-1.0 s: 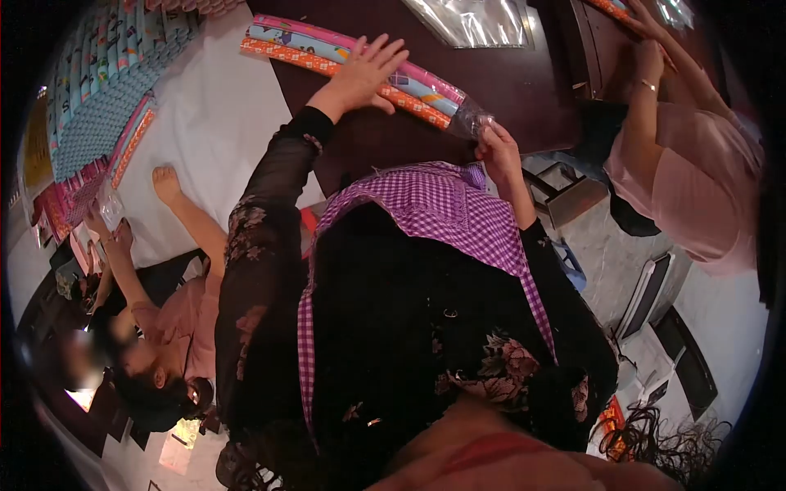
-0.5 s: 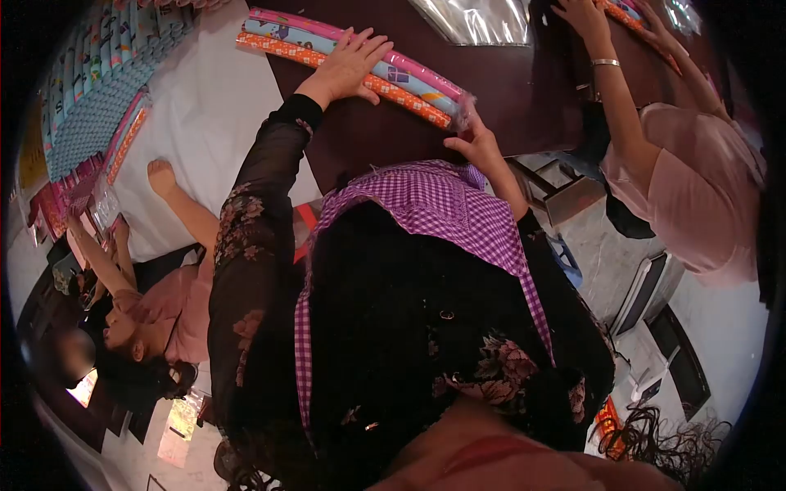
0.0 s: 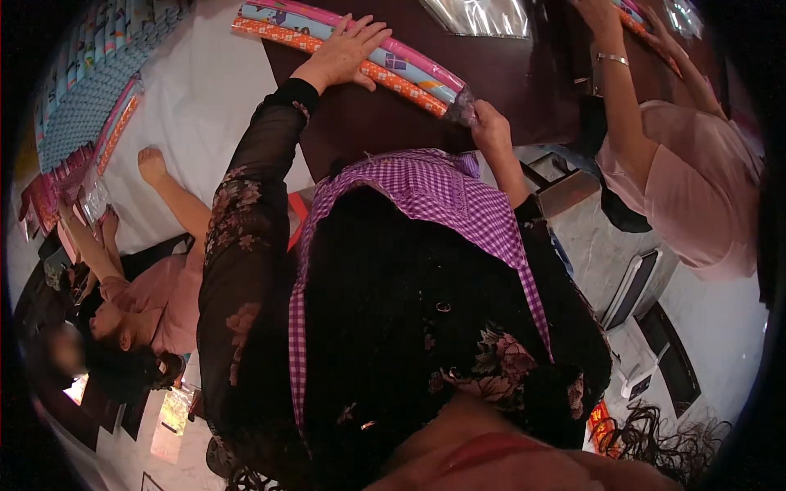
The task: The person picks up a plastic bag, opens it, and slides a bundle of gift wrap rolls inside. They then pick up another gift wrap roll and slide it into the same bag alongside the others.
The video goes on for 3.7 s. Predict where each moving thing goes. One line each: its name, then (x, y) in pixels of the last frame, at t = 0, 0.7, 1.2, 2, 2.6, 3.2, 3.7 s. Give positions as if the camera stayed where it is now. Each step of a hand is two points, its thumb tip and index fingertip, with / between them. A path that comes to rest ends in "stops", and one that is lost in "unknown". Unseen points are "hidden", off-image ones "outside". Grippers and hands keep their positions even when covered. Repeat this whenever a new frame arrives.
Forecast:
plastic-bagged bundle of three gift wrap rolls: (355, 48) (354, 47) (347, 48) (334, 43) stops
right hand: (471, 114)/(472, 108) (514, 122)/(506, 120) (487, 105)/(476, 104) (441, 92)/(444, 98) (447, 88)/(448, 97) (446, 79)/(451, 88) (445, 77)/(448, 86)

